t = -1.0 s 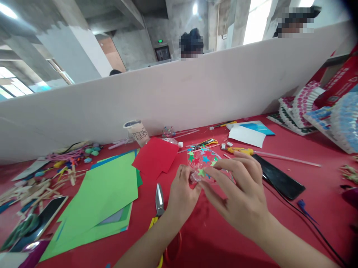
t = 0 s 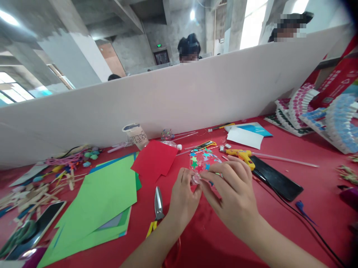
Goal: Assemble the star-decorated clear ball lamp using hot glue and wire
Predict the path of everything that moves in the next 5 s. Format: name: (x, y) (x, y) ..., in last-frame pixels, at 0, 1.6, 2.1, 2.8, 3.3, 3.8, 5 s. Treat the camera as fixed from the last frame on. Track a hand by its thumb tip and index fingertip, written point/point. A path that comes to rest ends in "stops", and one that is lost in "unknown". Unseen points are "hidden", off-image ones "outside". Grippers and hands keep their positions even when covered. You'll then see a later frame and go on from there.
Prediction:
clear plastic ball lamp with colored stars: (204, 165) (202, 191) (203, 191) (207, 188) stops
wire string lights with small white battery box: (228, 146) (228, 146) (228, 146) (228, 146) (228, 146) (225, 143) (196, 153)
left hand: (196, 182)/(196, 180) (187, 183)/(192, 186) (183, 182)/(188, 188) (201, 198)/(198, 183) (186, 198)/(184, 183) (179, 189)/(175, 201) (193, 163)/(192, 154)
right hand: (206, 181)/(202, 178) (220, 167)/(207, 175) (226, 167)/(212, 172) (219, 173)/(210, 178) (221, 175)/(218, 174) (222, 144)/(223, 141) (194, 160)/(194, 156)

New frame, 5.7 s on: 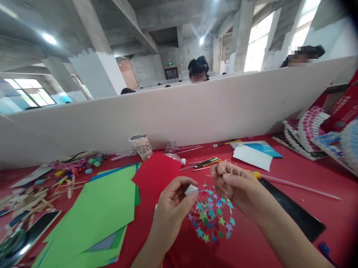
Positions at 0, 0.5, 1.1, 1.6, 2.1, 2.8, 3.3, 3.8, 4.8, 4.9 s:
wire string lights with small white battery box: (202, 185) (211, 182) (208, 177) (203, 178) (214, 175) (209, 163) (209, 157) (206, 195) (195, 194) (196, 191)
left hand: (196, 191)/(195, 186) (197, 199)/(192, 193) (183, 194)/(185, 187) (180, 187)/(182, 184) (180, 184)/(184, 183) (162, 173)/(164, 172) (153, 176)/(154, 173) (201, 196)/(205, 212) (188, 193)/(185, 217) (188, 191)/(184, 214)
right hand: (223, 177)/(223, 177) (238, 159)/(241, 166) (231, 165)/(232, 166) (237, 190)/(229, 189) (258, 162)/(253, 160) (287, 152)/(286, 151) (292, 145)/(298, 134) (218, 195)/(216, 189) (263, 152)/(257, 149) (254, 154)/(252, 151)

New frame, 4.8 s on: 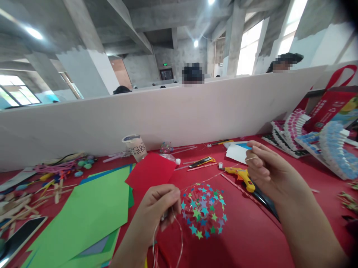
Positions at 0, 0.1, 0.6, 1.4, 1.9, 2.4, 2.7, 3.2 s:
wire string lights with small white battery box: (187, 190) (189, 188) (172, 185) (175, 216) (190, 180) (191, 242) (210, 251) outside
left hand: (181, 191)/(178, 213) (181, 189)/(178, 211) (161, 177)/(157, 196) (166, 206)/(170, 215) (156, 182)/(158, 195) (187, 224)/(182, 240) (205, 244)/(201, 260) outside
right hand: (249, 150)/(245, 148) (242, 152)/(240, 149) (263, 155)/(260, 149) (249, 157)/(246, 158) (232, 181)/(231, 185) (262, 249)/(248, 259) (228, 260)/(223, 259) outside

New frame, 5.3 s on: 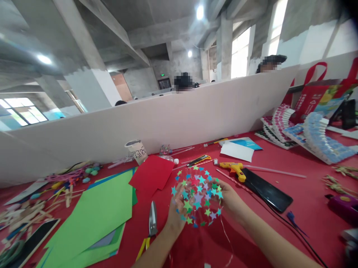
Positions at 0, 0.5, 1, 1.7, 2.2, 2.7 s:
clear plastic ball lamp with colored stars: (197, 197) (192, 189) (188, 181) (175, 162) (181, 166) (182, 162)
wire string lights with small white battery box: (227, 238) (221, 226) (211, 177) (192, 215) stops
right hand: (209, 185)/(204, 181) (208, 186)/(204, 184) (206, 171)/(203, 169) (214, 185)/(205, 183) (206, 189)/(204, 183) (199, 197)/(200, 194)

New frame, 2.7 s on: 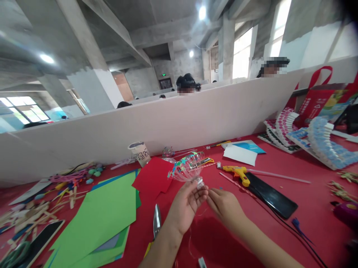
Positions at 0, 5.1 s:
clear plastic ball lamp with colored stars: (188, 167) (213, 201)
wire string lights with small white battery box: (197, 217) (189, 212)
left hand: (197, 182)/(200, 183) (197, 196)/(200, 191)
right hand: (204, 202)/(205, 198) (241, 151)/(238, 157)

